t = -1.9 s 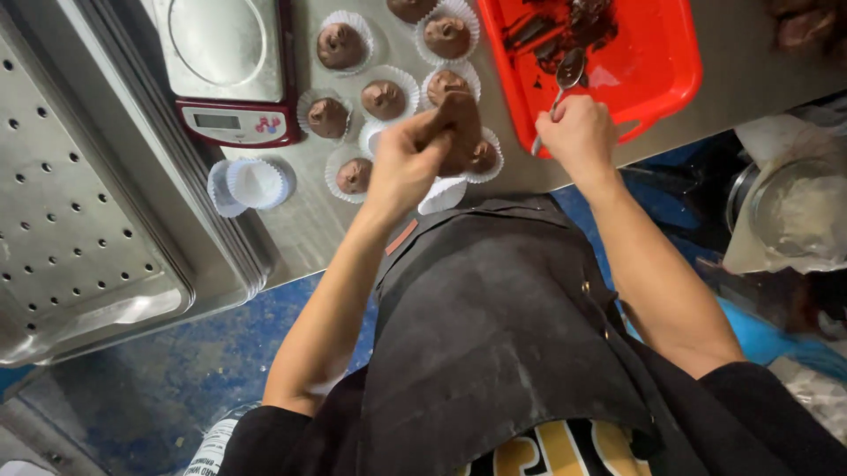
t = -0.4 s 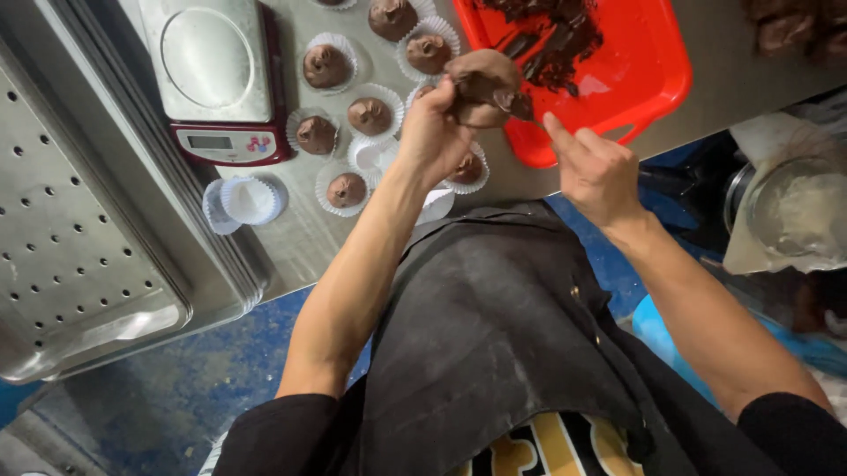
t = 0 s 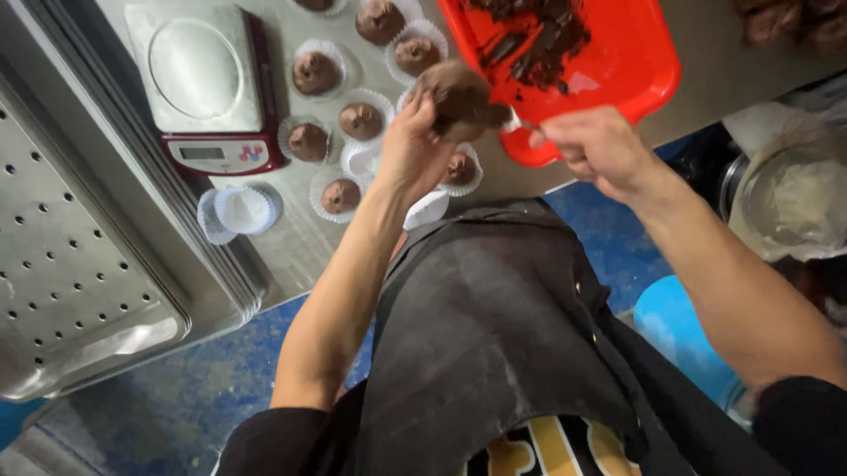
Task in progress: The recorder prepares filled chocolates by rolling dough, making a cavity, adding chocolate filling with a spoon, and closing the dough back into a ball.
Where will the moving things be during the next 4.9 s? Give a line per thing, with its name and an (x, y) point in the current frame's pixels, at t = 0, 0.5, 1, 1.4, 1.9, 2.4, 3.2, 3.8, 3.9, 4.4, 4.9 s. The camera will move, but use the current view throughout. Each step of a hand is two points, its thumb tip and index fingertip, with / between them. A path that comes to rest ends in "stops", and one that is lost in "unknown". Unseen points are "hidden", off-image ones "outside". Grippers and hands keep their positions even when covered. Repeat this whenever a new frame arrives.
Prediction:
brown dough piece: (453, 100) (455, 124) (452, 99) (444, 90) (467, 90) (485, 115) (481, 154) (472, 141) (473, 141) (464, 140) (459, 142)
metal spoon: (516, 123) (516, 74) (481, 113) (543, 106) (531, 108) (517, 111) stops
left hand: (430, 91)/(450, 69) (432, 111)/(449, 98) (425, 94)/(447, 85) (428, 86)/(437, 65) (465, 96)/(457, 55) (487, 120)/(495, 83) (486, 146)/(500, 122) (434, 105)/(482, 92) (438, 106)/(482, 96) (419, 131)/(453, 83) (397, 139)/(471, 110)
right hand: (555, 121)/(542, 136) (531, 87)/(528, 93) (511, 139)/(500, 110) (560, 125)/(557, 106) (513, 110)/(522, 94) (519, 117)/(533, 106) (506, 154)/(507, 134) (496, 148)/(504, 123) (493, 150)/(500, 130) stops

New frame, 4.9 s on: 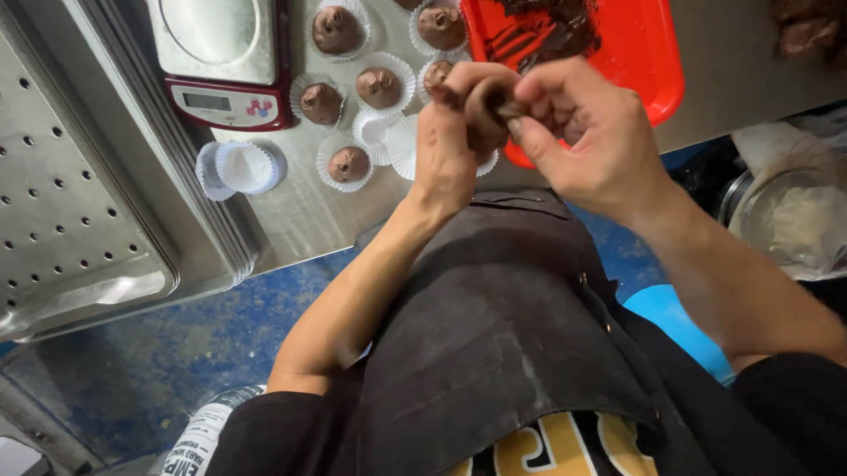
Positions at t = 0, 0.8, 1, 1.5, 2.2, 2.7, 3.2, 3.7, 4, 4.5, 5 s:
brown dough piece: (488, 114) (499, 109) (496, 112) (489, 118) (471, 124) (434, 132) (330, 157) (272, 167) (279, 177) (308, 178) (305, 174)
white paper cup liner: hidden hidden hidden hidden hidden hidden hidden (263, 156) (275, 183) (304, 179) (302, 178)
stack of white paper liners: (242, 167) (242, 167) (242, 167) (242, 167) (242, 167) (242, 167) (242, 167) (225, 159) (213, 138) (228, 154) (228, 154)
left hand: (427, 100)/(503, 82) (442, 81)/(512, 74) (445, 74)/(519, 81) (451, 74)/(509, 95) (423, 92)/(488, 75) (376, 108)/(438, 77) (263, 204)/(291, 177) (230, 191)/(262, 156) (183, 180)/(216, 147) (252, 213)/(257, 186) (316, 192)/(294, 163)
right hand: (517, 126)/(527, 103) (525, 117)/(535, 98) (523, 117)/(534, 95) (506, 119)/(515, 105) (501, 133)/(488, 121) (438, 172)/(416, 110) (310, 182)/(301, 156) (269, 181)/(242, 166) (278, 203)/(235, 159) (358, 159)/(340, 122) (513, 110)/(511, 93)

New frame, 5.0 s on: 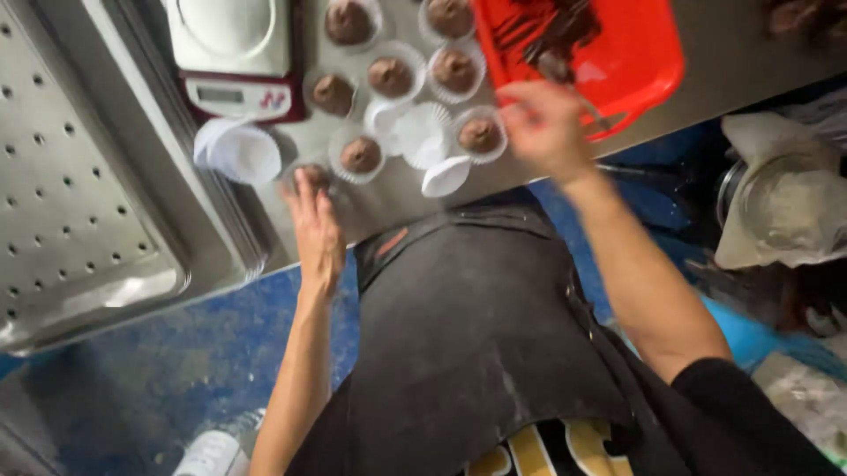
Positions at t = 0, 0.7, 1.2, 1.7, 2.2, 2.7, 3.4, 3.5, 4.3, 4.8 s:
brown dough piece: (795, 17) (800, 33) (734, 55) (576, 107) (643, 107) (513, 116) (489, 107) (493, 101) (490, 93) (487, 105)
metal spoon: (562, 77) (562, 77) (562, 77) (562, 77) (562, 77) (553, 96) (514, 92) (518, 87) (574, 30) (531, 90)
left hand: (322, 199)/(298, 171) (445, 99)/(458, 60) (483, 51)/(533, 6) (465, 27)/outside (527, 135)/(527, 146) (464, 129)/(476, 137) (465, 112)/(477, 105) (464, 108)/(475, 103) (442, 92)/(456, 78) (448, 106)/(462, 93)
right hand: (514, 111)/(512, 94) (805, 40)/(796, 31) (519, 50)/outside (521, 59)/outside (587, 97)/(589, 81) (568, 120)/(573, 111) (543, 92)/(536, 80) (540, 98)/(532, 87) (594, 55)/(586, 30) (550, 108)/(539, 100)

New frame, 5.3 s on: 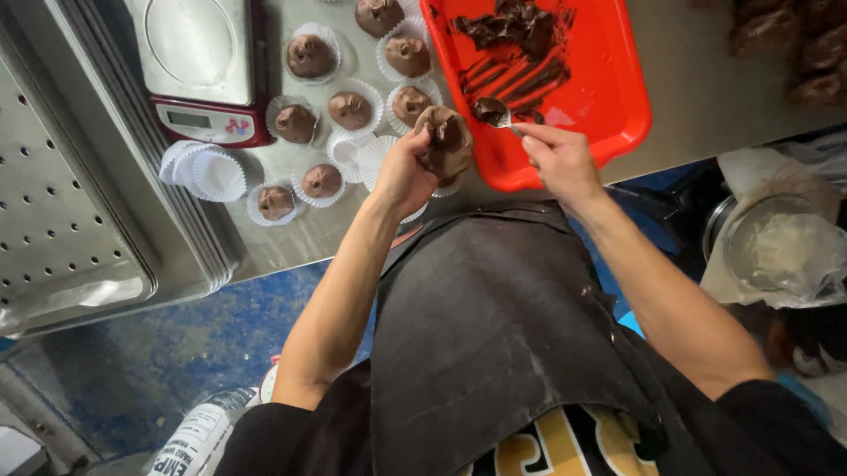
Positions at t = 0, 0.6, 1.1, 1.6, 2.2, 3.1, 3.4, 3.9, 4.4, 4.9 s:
brown dough piece: (443, 143) (425, 106) (428, 129) (426, 141) (438, 121) (421, 134) (423, 132) (447, 123) (431, 86) (424, 108)
metal spoon: (507, 123) (498, 131) (573, 100) (507, 114) (466, 127) (492, 118) (527, 67) (500, 100) (540, 108) (537, 116)
left hand: (427, 126)/(447, 113) (405, 101)/(423, 82) (417, 123)/(431, 104) (423, 134)/(432, 114) (417, 118)/(434, 98) (408, 134)/(421, 111) (415, 131)/(427, 115) (423, 116)/(446, 99) (402, 84)/(422, 59) (411, 105)/(416, 78)
right hand: (523, 139)/(513, 128) (528, 160)/(513, 129) (580, 125)/(575, 111) (524, 132)/(516, 118) (504, 155)/(488, 127) (515, 135)/(503, 126) (543, 106)/(542, 76) (531, 126)/(516, 111) (558, 150)/(550, 117) (549, 131)/(558, 117)

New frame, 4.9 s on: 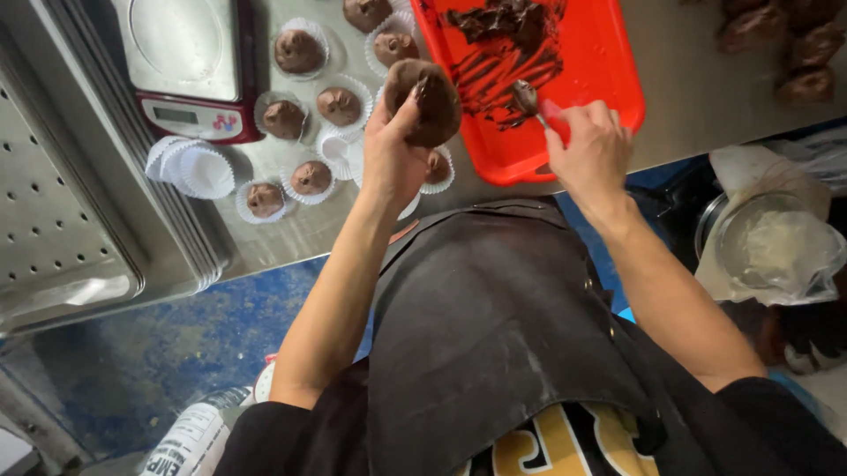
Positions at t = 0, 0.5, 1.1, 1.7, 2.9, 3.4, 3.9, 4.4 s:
brown dough piece: (423, 102) (437, 141) (436, 144) (436, 105) (451, 111) (451, 113) (440, 102) (454, 90)
metal spoon: (536, 112) (567, 58) (521, 88) (488, 118) (537, 106) (526, 128) (531, 109) hidden
left hand: (411, 99)/(416, 72) (430, 131)/(439, 108) (421, 127)/(437, 110) (415, 101)/(431, 75) (459, 118)/(455, 75) (456, 133)/(452, 79) (453, 113)/(439, 72) (476, 110)/(447, 56)
right hand: (548, 128)/(557, 114) (591, 87)/(588, 82) (555, 97)/(547, 90) (531, 160)/(522, 140) (564, 141)/(556, 119) (565, 151)/(547, 139) (559, 136)/(552, 117) (507, 110)/(513, 97)

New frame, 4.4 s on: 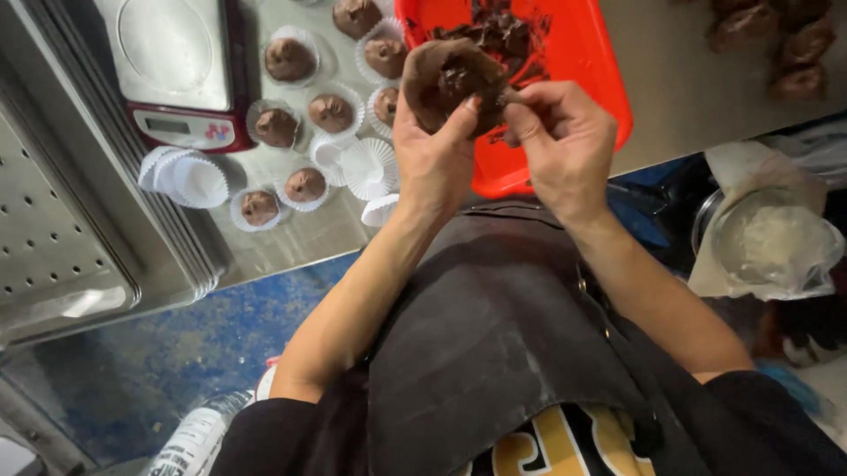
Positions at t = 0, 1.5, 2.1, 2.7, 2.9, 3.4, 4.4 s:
brown dough piece: (454, 86) (490, 129) (491, 138) (489, 149) (480, 138) (473, 146) (450, 145)
left hand: (477, 105)/(447, 50) (488, 143)/(504, 93) (484, 136)/(507, 104) (481, 147)/(509, 113) (457, 132)/(485, 100) (452, 105)/(488, 95) (391, 124)/(463, 107)
right hand: (508, 106)/(513, 93) (518, 138)/(524, 104) (513, 147)/(511, 101) (509, 157)/(506, 140) (508, 150)/(508, 140) (496, 161)/(493, 127) (487, 143)/(484, 121)

